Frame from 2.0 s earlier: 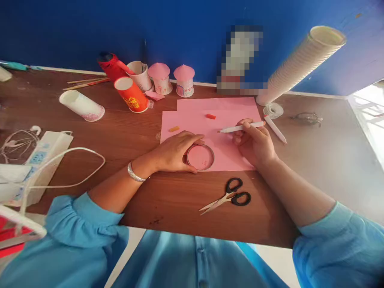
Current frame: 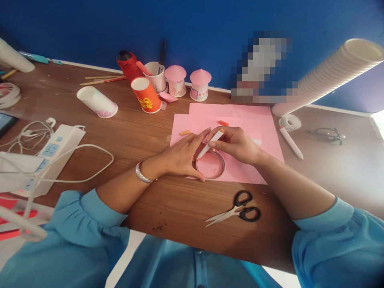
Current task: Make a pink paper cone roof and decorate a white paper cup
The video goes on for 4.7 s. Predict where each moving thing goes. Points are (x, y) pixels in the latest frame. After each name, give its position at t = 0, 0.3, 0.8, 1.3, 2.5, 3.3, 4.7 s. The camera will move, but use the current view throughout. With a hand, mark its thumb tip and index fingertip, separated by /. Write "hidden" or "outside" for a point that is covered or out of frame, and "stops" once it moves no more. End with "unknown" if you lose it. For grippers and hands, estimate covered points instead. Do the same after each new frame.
white marker with orange end: (210, 144) (206, 144) (229, 136) (250, 138) (244, 144) (242, 143) (239, 137)
left hand: (206, 182)/(212, 128) (205, 181)/(212, 133) (204, 184)/(215, 133) (205, 184)/(214, 142) (202, 183)/(214, 148) (200, 183)/(217, 147) (217, 181)/(208, 151)
right hand: (207, 146)/(211, 145) (202, 146)/(204, 145) (227, 134)/(228, 134) (254, 133)/(250, 135) (247, 141)/(247, 142) (244, 140)/(244, 140) (240, 133)/(239, 136)

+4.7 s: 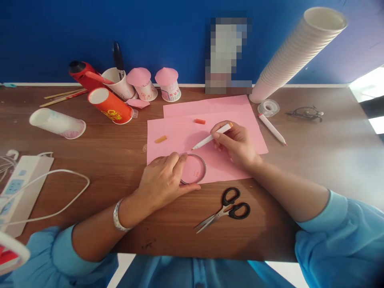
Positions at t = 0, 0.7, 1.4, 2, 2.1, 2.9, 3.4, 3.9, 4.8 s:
white marker with orange end: (212, 137) (211, 139) (224, 151) (232, 178) (231, 184) (219, 198) (219, 194) (248, 167) (212, 154)
left hand: (201, 186)/(188, 155) (200, 183)/(187, 154) (200, 184)/(186, 156) (197, 182)/(184, 155) (198, 183)/(185, 155) (199, 181)/(182, 159) stops
right hand: (212, 133)/(214, 135) (208, 138)/(209, 139) (220, 151)/(219, 154) (231, 180)/(226, 179) (229, 185)/(225, 184) (220, 200)/(214, 197) (217, 198)/(212, 193) (250, 162)/(249, 166) (218, 171)/(203, 165)

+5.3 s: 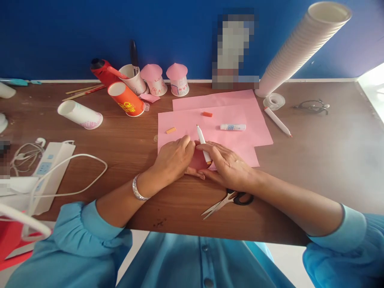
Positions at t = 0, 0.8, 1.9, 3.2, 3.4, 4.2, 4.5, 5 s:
white marker with orange end: (203, 144) (202, 145) (156, 118) (190, 125) (191, 125) (185, 128) (177, 131) (167, 142)
left hand: (200, 170)/(189, 149) (204, 168)/(190, 145) (172, 121)/(172, 120) (199, 129)/(199, 134) (201, 131)/(200, 135) (192, 134)/(193, 136) (185, 136)/(185, 140) (178, 145)/(177, 152)
right hand: (199, 172)/(196, 149) (203, 166)/(196, 151) (202, 166)/(194, 143) (205, 158)/(198, 148) stops

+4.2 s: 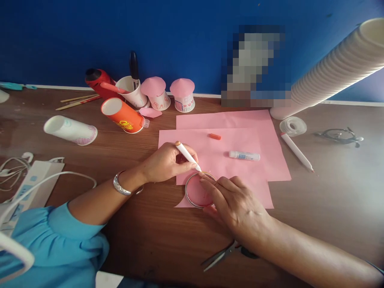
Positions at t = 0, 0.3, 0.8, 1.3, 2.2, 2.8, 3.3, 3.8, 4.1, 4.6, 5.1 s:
silver metal ring: (200, 190) (199, 191) (199, 193) (195, 196) (195, 202) (195, 201) (198, 200) (200, 200) (202, 200) (208, 200) (209, 184)
white marker with orange end: (188, 156) (179, 159) (167, 172) (156, 187) (168, 207) (172, 221) (179, 235) (191, 246) (190, 247) (127, 233) (159, 156)
left hand: (197, 164)/(197, 166) (188, 167)/(188, 170) (179, 177)/(178, 183) (170, 191)/(171, 195) (177, 202)/(178, 199) (174, 211)/(178, 210) (177, 224)/(184, 222) (190, 237)/(196, 230) (190, 239)/(200, 234) (161, 211)/(157, 216) (181, 160)/(175, 150)
right hand: (212, 194)/(203, 180) (211, 195)/(203, 180) (210, 195)/(203, 180) (211, 196)/(202, 181) (208, 200)/(198, 181) (208, 201)/(198, 181) (209, 199)/(202, 182) (208, 198)/(204, 181) (209, 198)/(204, 182) (218, 198)/(211, 175) (217, 183)/(214, 159)

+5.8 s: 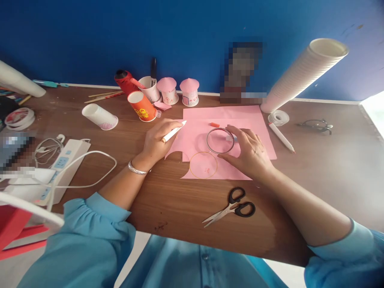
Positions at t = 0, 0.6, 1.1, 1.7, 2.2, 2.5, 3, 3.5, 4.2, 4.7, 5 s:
silver metal ring: (220, 141) (229, 130) (229, 115) stops
white marker with orange end: (174, 131) (176, 131) (155, 115) (149, 114) (165, 128) (181, 138) (183, 141) (184, 145) (171, 109) (178, 110) (178, 110)
orange marker cap: (172, 138) (172, 138) (172, 138) (189, 139) (206, 139) (216, 139) (210, 144) (209, 147) (188, 115) (192, 112) (193, 111)
left hand: (180, 131)/(185, 127) (177, 133)/(184, 127) (166, 116)/(163, 115) (160, 114)/(158, 116) (179, 131)/(175, 127) (191, 143)/(189, 140) (196, 147)/(194, 144) (198, 152)/(196, 149) (183, 109)/(179, 113) (187, 115)/(186, 117) (194, 132)/(198, 130)
right hand: (220, 154)/(225, 128) (229, 142)/(235, 116) (226, 124)/(231, 107) (179, 140)/(173, 142) (204, 141)/(205, 140) (216, 142)/(219, 139) (209, 147)/(212, 145) (205, 150)/(207, 150) (204, 164)/(198, 163) (206, 160)/(202, 160) (229, 138)/(227, 135)

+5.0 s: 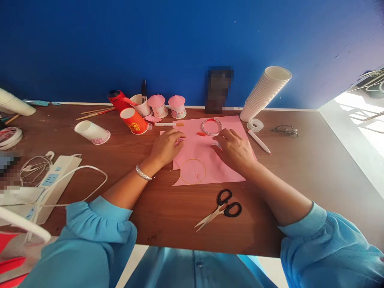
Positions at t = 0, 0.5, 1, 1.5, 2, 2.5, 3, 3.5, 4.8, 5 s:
red marker cap: (201, 134) (201, 136) (194, 141) (194, 141) (192, 140) (194, 144) (193, 149) (164, 126) (165, 130) (165, 130)
white marker with red end: (259, 142) (259, 142) (263, 130) (219, 138) (214, 142) (211, 146) (208, 149) (177, 123) (180, 127) (180, 127)
white glue stick: (218, 145) (218, 145) (218, 145) (218, 145) (218, 145) (216, 146) (215, 148) (214, 148) (238, 140) (237, 138)
left hand: (183, 142)/(186, 139) (200, 136)/(201, 138) (199, 146)/(194, 143) (193, 143)/(190, 142) (191, 138)/(189, 140) (195, 144)/(191, 145) (196, 149)/(197, 153) (165, 127)/(166, 125) (176, 149)/(180, 144) (189, 141)/(195, 138)
right hand: (214, 145)/(213, 143) (213, 150)/(214, 148) (258, 132)/(257, 130) (224, 138)/(225, 135) (221, 143)/(220, 142) (218, 148)/(217, 149) (212, 145)/(215, 153) (218, 145)/(215, 145) (244, 145)/(237, 138) (242, 144)/(236, 136)

